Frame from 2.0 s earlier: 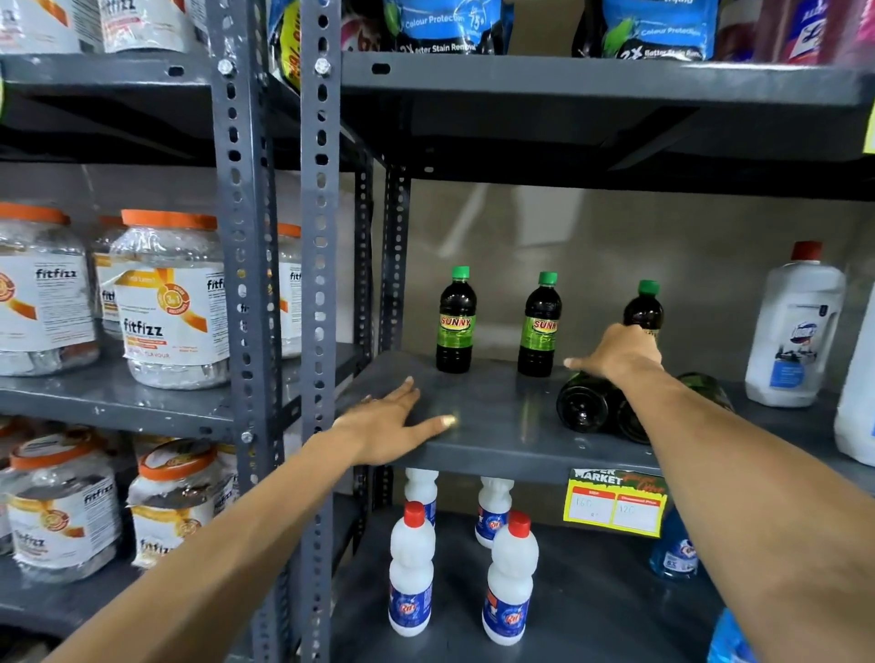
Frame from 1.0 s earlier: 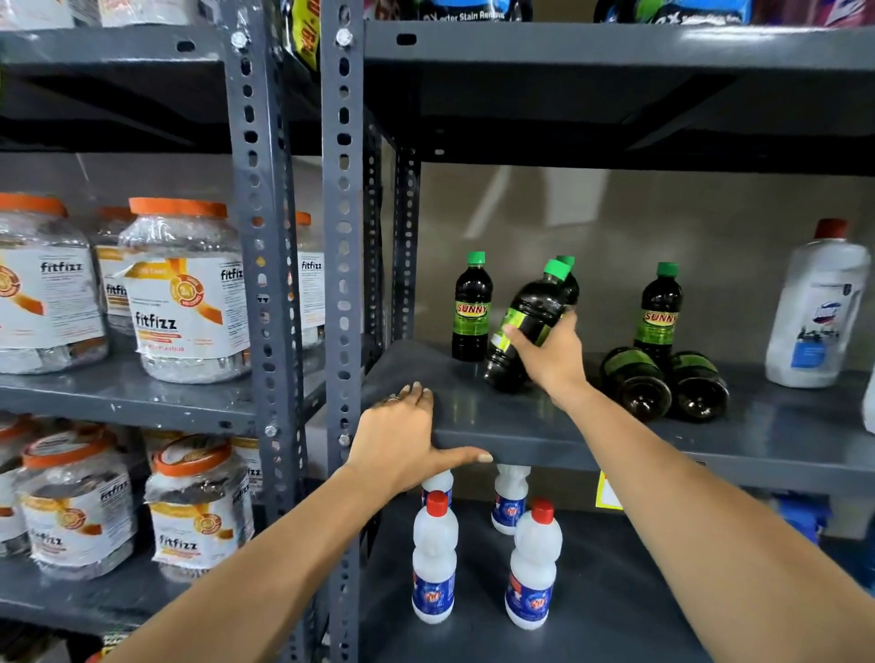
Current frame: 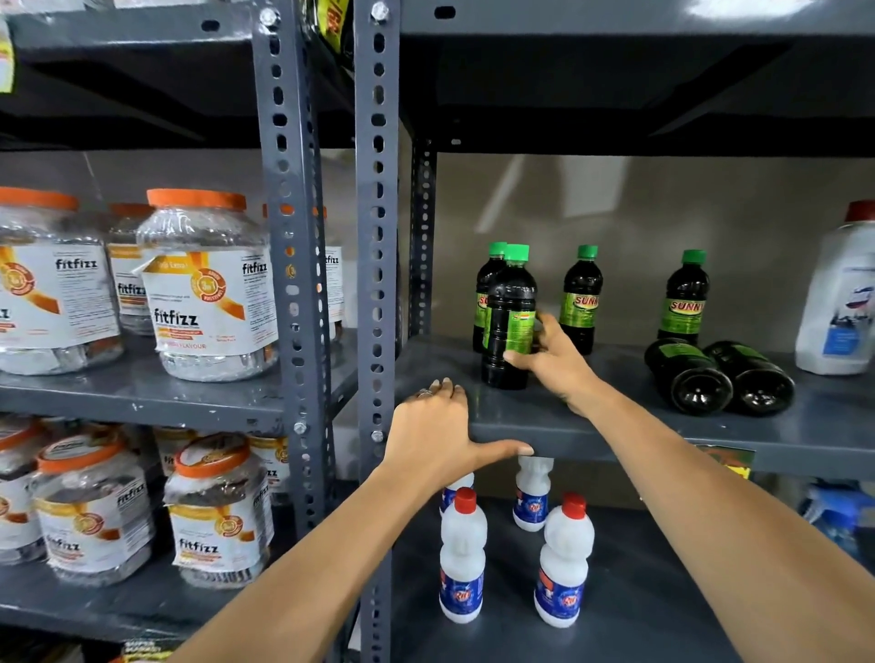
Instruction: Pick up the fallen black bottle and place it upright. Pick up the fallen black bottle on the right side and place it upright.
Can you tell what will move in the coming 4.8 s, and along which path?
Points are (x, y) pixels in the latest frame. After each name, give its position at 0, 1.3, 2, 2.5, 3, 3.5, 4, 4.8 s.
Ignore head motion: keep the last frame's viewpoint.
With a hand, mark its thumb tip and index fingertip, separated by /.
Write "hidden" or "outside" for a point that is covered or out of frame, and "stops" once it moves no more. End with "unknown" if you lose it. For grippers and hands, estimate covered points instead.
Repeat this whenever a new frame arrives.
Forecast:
black Sunny bottle with green cap: (686, 376) (686, 376) (686, 376) (702, 379) (668, 342) (633, 326) (623, 326) (618, 325)
left hand: (529, 446)/(455, 409) (528, 446)/(454, 399) (533, 447)/(462, 388) (601, 468)/(527, 391) (603, 468)/(530, 395) (632, 464)/(558, 394) (634, 462)/(560, 388) (635, 461)/(561, 385)
right hand: (502, 359)/(523, 315) (501, 362)/(515, 322) (498, 342)/(517, 324) (650, 348)/(696, 330) (640, 320)/(655, 336) (613, 358)/(628, 328) (606, 361)/(619, 331) (597, 365)/(617, 330)

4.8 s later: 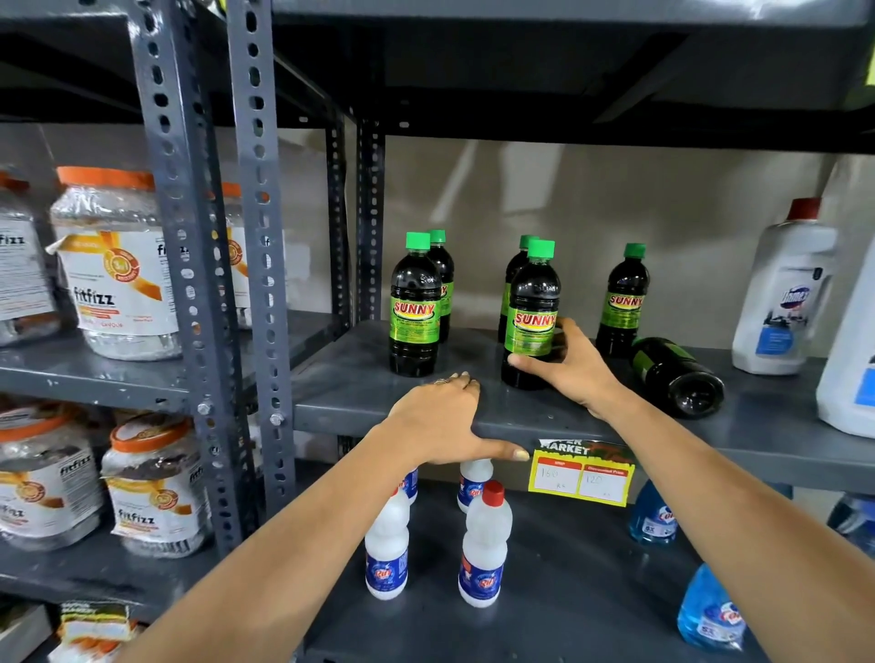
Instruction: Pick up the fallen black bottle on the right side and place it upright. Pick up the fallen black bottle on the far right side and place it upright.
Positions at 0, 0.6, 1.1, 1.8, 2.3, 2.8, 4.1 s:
black Sunny bottle with green cap: (675, 377) (675, 377) (671, 379) (675, 326) (672, 328) (667, 327) (662, 326)
left hand: (522, 453)/(475, 376) (520, 457)/(483, 378) (601, 474)/(579, 398) (612, 444)/(570, 389) (611, 444)/(572, 388) (611, 444)/(571, 389) (567, 381)/(550, 396)
right hand: (510, 358)/(540, 323) (509, 359)/(541, 322) (634, 346)/(689, 339) (647, 346)/(680, 330) (649, 366)/(671, 338) (645, 363)/(672, 333) (636, 360)/(661, 340)

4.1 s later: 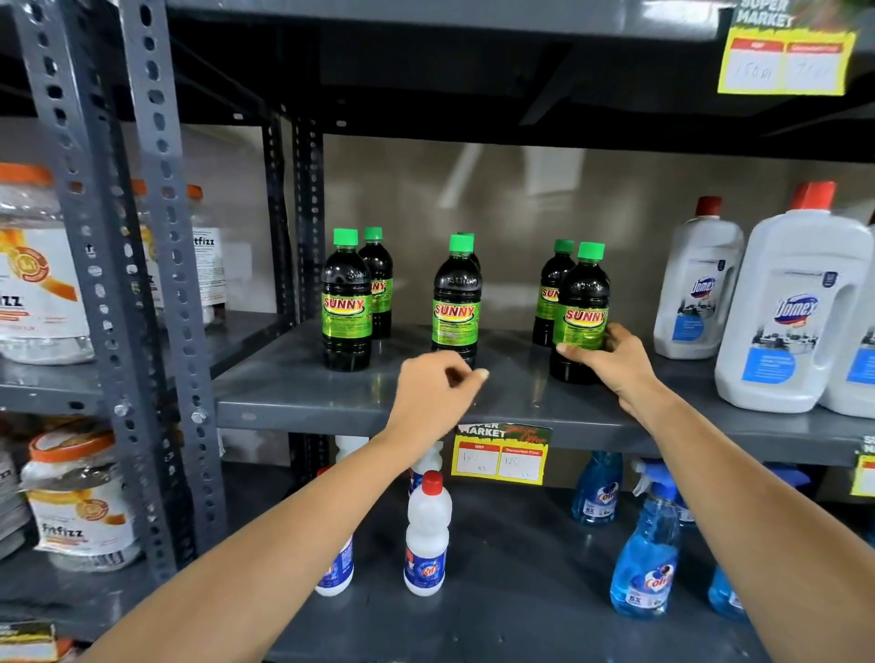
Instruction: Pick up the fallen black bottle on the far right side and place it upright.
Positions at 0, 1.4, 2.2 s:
left hand: (485, 369)/(471, 383) (488, 370)/(453, 350) (340, 434)/(293, 363)
right hand: (557, 348)/(582, 329) (560, 350)/(599, 331) (345, 349)/(369, 327)

